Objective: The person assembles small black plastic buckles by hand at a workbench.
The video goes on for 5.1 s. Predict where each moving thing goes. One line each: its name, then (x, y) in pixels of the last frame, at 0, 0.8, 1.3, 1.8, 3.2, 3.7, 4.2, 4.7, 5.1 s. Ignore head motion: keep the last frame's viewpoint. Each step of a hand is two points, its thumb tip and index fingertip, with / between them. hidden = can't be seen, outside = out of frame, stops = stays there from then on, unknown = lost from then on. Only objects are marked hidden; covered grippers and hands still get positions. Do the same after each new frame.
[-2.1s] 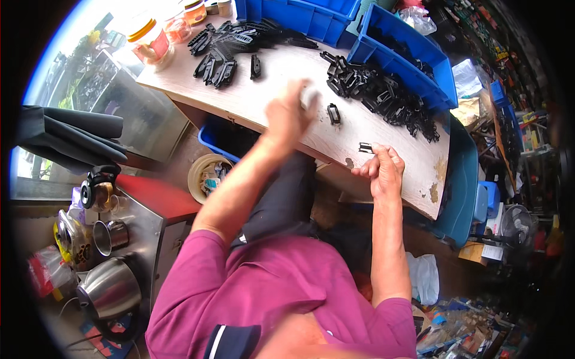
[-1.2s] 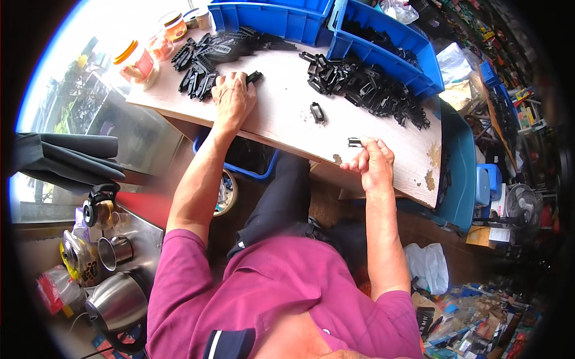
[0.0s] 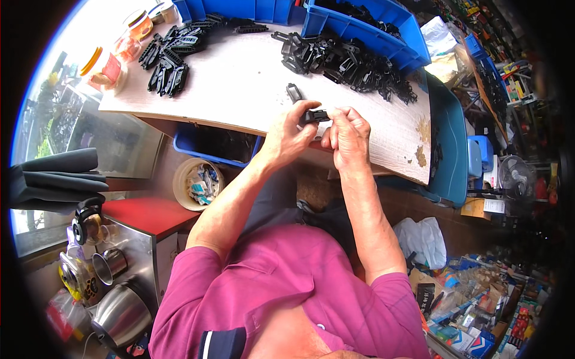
black plastic buckle body: (311, 117) (265, 93) (289, 87) (288, 91) (309, 120) (310, 120) (312, 120) (319, 118) (325, 123)
black plastic buckle frame: (294, 93) (293, 89) (300, 102) (303, 106) (320, 110) (320, 110) (322, 109) hidden hidden
left hand: (313, 126)/(316, 108) (275, 97)/(270, 90) (295, 92)/(290, 85) (297, 97)/(291, 89) (306, 125)/(307, 120) (306, 126)/(305, 120) (315, 111)/(309, 116) (310, 109)/(309, 115) (321, 114)/(321, 120)
right hand: (333, 109)/(334, 117) (296, 98)/(311, 96) (301, 107)/(307, 107) (305, 107)/(307, 109) (322, 116)/(323, 109) (322, 115)/(323, 107) (319, 112)/(319, 108) (333, 105)/(319, 121) (338, 115)/(329, 125)

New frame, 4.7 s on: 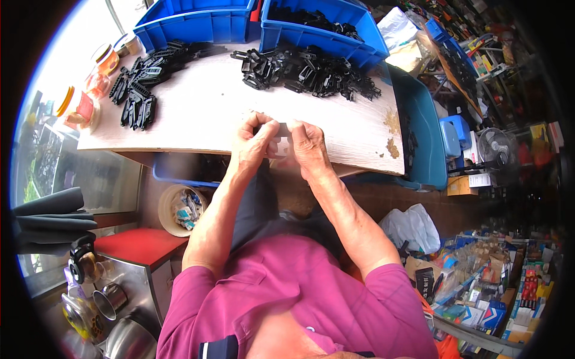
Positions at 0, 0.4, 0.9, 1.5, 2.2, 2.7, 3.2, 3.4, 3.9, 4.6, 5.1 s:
black plastic buckle body: (281, 130) (292, 133) (292, 131) (390, 98) hidden hidden hidden hidden hidden hidden hidden
black plastic buckle body: hidden hidden hidden hidden hidden (206, 111) (206, 111) (206, 111) (209, 107) (273, 123) (274, 129)
black plastic buckle body: hidden hidden hidden (215, 92) (229, 102) (239, 96) stops
small black buckle clip: hidden hidden hidden hidden hidden (338, 105) (286, 123) (286, 128) (283, 134) (284, 119) hidden
left hand: (273, 123)/(273, 128) (284, 126)/(285, 131) (166, 114)/(155, 99) (210, 108)/(210, 91) (240, 110)/(233, 95) (246, 112)/(240, 99) (284, 125)/(287, 128) (277, 127)/(278, 125) (223, 109)/(206, 98) (276, 132)/(276, 121) (280, 133)/(280, 122)
right hand: (295, 115)/(284, 133) (301, 123)/(294, 135) (312, 123)/(299, 141) (401, 105)/(386, 113) (346, 97)/(351, 99) (340, 112)/(341, 117) (289, 133)/(289, 140) (285, 133)/(286, 135) (295, 128)/(294, 132) (295, 113)/(295, 116) (289, 122)/(291, 126)

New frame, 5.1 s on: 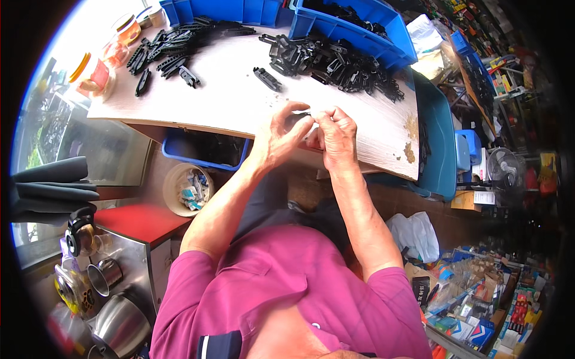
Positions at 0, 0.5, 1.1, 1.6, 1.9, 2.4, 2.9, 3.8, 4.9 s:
black plastic buckle body: (298, 118) (298, 111) (294, 106) (292, 105) (292, 105) (290, 102) (286, 96) (285, 96) (306, 121)
black plastic buckle frame: hidden hidden (319, 79) (310, 82) (311, 82) (308, 90) (315, 92) (300, 116) (313, 112)
left hand: (305, 122)/(306, 111) (301, 111)/(297, 110) (299, 110)/(293, 100) (296, 110)/(290, 100) (296, 111)/(292, 101) (293, 109)/(289, 100) (290, 102)/(286, 93) (293, 102)/(287, 94) (305, 127)/(304, 124)
right hand: (316, 112)/(318, 117) (333, 92)/(334, 93) (317, 85)/(321, 91) (310, 83)/(317, 82) (311, 82)/(317, 76) (311, 80)/(315, 85) (313, 83)/(319, 92) (306, 108)/(304, 111) (321, 112)/(324, 106)

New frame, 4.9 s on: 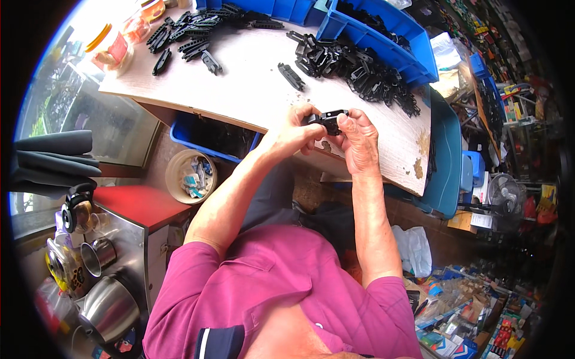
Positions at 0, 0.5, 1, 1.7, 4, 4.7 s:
black plastic buckle body: (325, 124) (327, 124) (325, 120) (364, 132) hidden hidden
black plastic buckle body: (291, 76) (291, 76) (291, 76) (291, 76) (329, 106) (332, 116)
small black buckle clip: hidden hidden hidden hidden (356, 110) (341, 116)
left hand: (324, 130)/(323, 127) (324, 114)/(322, 121) (318, 111)/(316, 115) (344, 102)/(347, 87) (330, 115)/(328, 105) (327, 121)/(332, 107)
right hand: (342, 117)/(344, 111) (338, 118)/(339, 111) (340, 111)/(325, 131) (386, 131)/(374, 145) (370, 110)/(367, 113) (349, 113)/(349, 118)

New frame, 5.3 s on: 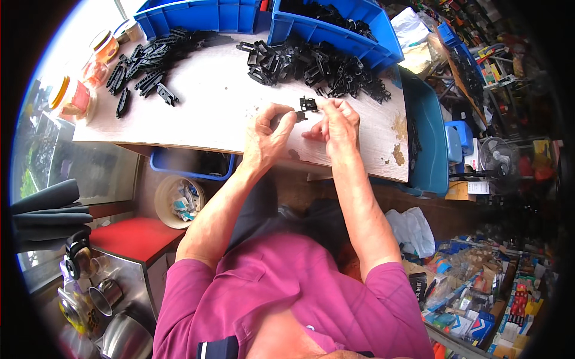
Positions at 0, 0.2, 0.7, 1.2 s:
black plastic buckle body: (291, 118) (289, 117) (289, 110) (296, 96)
black plastic buckle frame: (323, 92) (323, 92) (327, 91) (323, 111)
left hand: (294, 118)/(292, 116) (297, 120)/(290, 112) (292, 120)/(285, 108) (301, 102)/(299, 93)
right hand: (320, 98)/(323, 105) (325, 78)/(334, 83) (330, 72)/(334, 82) (336, 108)/(323, 124)

